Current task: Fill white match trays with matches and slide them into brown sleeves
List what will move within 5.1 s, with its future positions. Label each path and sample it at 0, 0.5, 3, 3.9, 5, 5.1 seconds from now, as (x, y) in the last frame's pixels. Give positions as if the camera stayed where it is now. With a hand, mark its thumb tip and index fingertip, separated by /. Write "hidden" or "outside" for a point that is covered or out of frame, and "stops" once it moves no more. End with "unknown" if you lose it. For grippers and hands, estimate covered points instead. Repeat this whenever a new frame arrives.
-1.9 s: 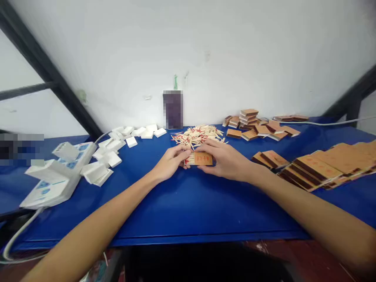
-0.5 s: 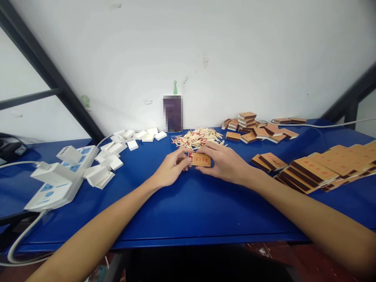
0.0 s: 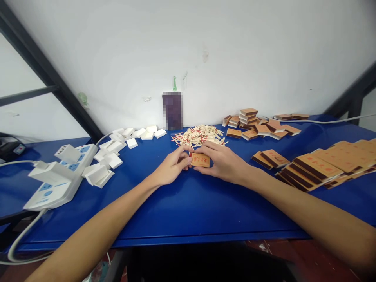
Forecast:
brown matchbox sleeve: (201, 160) (201, 161) (272, 110) hidden hidden hidden
left hand: (194, 158)/(195, 154) (196, 162)/(196, 153) (163, 153)/(165, 153) (179, 155)/(181, 158) (185, 167)/(181, 164) (186, 167)/(181, 163)
right hand: (197, 167)/(196, 157) (196, 171)/(191, 156) (269, 97)/(272, 110) (199, 150)/(190, 150) (194, 163)/(188, 165) (193, 164)/(188, 165)

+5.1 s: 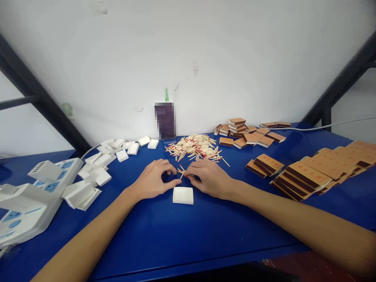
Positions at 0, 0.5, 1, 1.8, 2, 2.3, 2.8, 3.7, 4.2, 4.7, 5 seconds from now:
left hand: (181, 182)/(176, 177) (178, 178)/(181, 175) (174, 178)/(176, 181) (175, 176)/(175, 178) (177, 177)/(178, 178) (174, 178)/(178, 171) (179, 176)/(180, 173) (178, 176)/(180, 173) (176, 177)/(182, 173) (178, 177)/(184, 174) (177, 176)/(182, 176)
right hand: (188, 177)/(184, 179) (192, 174)/(187, 177) (191, 173)/(185, 173) (193, 172)/(188, 175) (191, 172)/(187, 175) (190, 172)/(187, 175) (196, 167)/(191, 168) (192, 176)/(190, 178) (194, 174)/(194, 176) (195, 173)/(196, 176) (196, 175)/(202, 180)

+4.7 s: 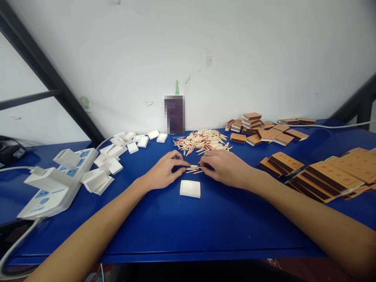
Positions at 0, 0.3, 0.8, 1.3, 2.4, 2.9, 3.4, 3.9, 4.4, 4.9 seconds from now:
small bunch of matches: (193, 168) (193, 170) (191, 169) (193, 169) (193, 169) (192, 169) (191, 169) (186, 169) (192, 178) (192, 178)
left hand: (186, 169)/(192, 167) (185, 168)/(190, 169) (180, 170)/(190, 160) (186, 166)/(187, 166) (187, 167)/(188, 168) (185, 168)/(189, 168) (187, 166)/(187, 168) (182, 169)/(183, 170) (187, 167)/(187, 168) (189, 168)/(188, 172)
right hand: (203, 166)/(204, 170) (203, 168)/(210, 173) (207, 169)/(200, 170) (208, 165)/(207, 169) (202, 165)/(202, 168) (199, 165)/(203, 168) (197, 166)/(197, 169) (206, 166)/(209, 169) (197, 169)/(194, 170) (196, 164)/(192, 165)

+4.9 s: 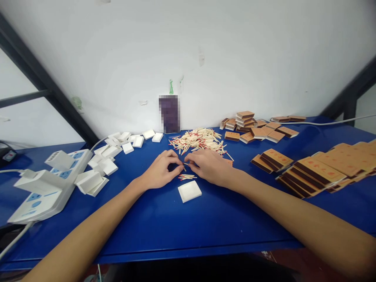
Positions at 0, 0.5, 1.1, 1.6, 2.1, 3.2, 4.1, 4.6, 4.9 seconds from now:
left hand: (184, 167)/(183, 171) (179, 166)/(185, 165) (185, 166)/(186, 166) (186, 166)/(186, 166) (186, 167)/(186, 168) (188, 179)/(188, 176) (194, 183)/(192, 181) (177, 160)/(178, 166) (183, 170)/(187, 170)
right hand: (191, 163)/(187, 164) (197, 158)/(191, 157) (197, 153)/(198, 155) (199, 149)/(198, 151) (197, 155)/(194, 156) (218, 167)/(217, 170) (215, 152)/(211, 149) (214, 147)/(211, 149) (199, 160)/(195, 163)

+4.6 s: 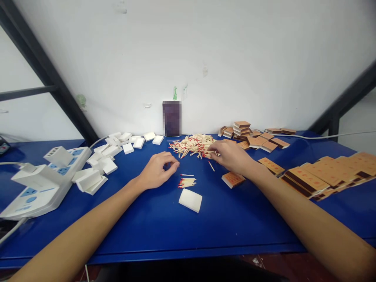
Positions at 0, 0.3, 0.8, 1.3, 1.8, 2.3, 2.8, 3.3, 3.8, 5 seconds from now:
small bunch of matches: hidden (192, 162) (188, 166) (188, 165) (188, 165) (189, 165) (187, 166) (188, 167) (187, 168) (190, 172)
left hand: (178, 163)/(178, 169) (182, 172)/(186, 173) (178, 164)/(181, 168) (178, 168)/(183, 164) (178, 169)/(184, 166) (178, 170)/(186, 165) (179, 169)/(183, 163) (179, 169)/(184, 165) (179, 169)/(184, 166) (187, 173)/(194, 170)
right hand: (212, 153)/(210, 154) (198, 164)/(194, 167) (191, 167)/(186, 168) (193, 166)/(189, 164) (197, 167)/(194, 169) (197, 167)/(193, 170) (195, 169)/(189, 170) (194, 168)/(189, 166) (191, 169)/(185, 169) (200, 157)/(195, 157)

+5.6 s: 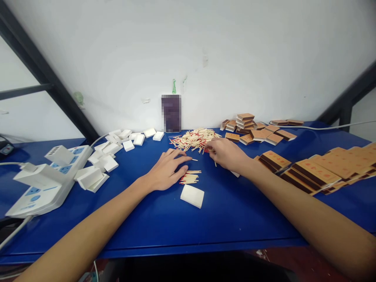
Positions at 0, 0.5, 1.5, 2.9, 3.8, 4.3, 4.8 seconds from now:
left hand: (187, 167)/(194, 160) (183, 160)/(189, 159) (179, 163)/(184, 162) (183, 167)/(190, 165) (180, 164)/(187, 159) (180, 165)/(188, 161) (180, 164)/(185, 163)
right hand: (212, 151)/(207, 152) (198, 154)/(190, 154) (199, 160)/(189, 160) (208, 147)/(209, 151) (195, 160)/(190, 159) (196, 161)/(192, 162) (196, 162)/(191, 162)

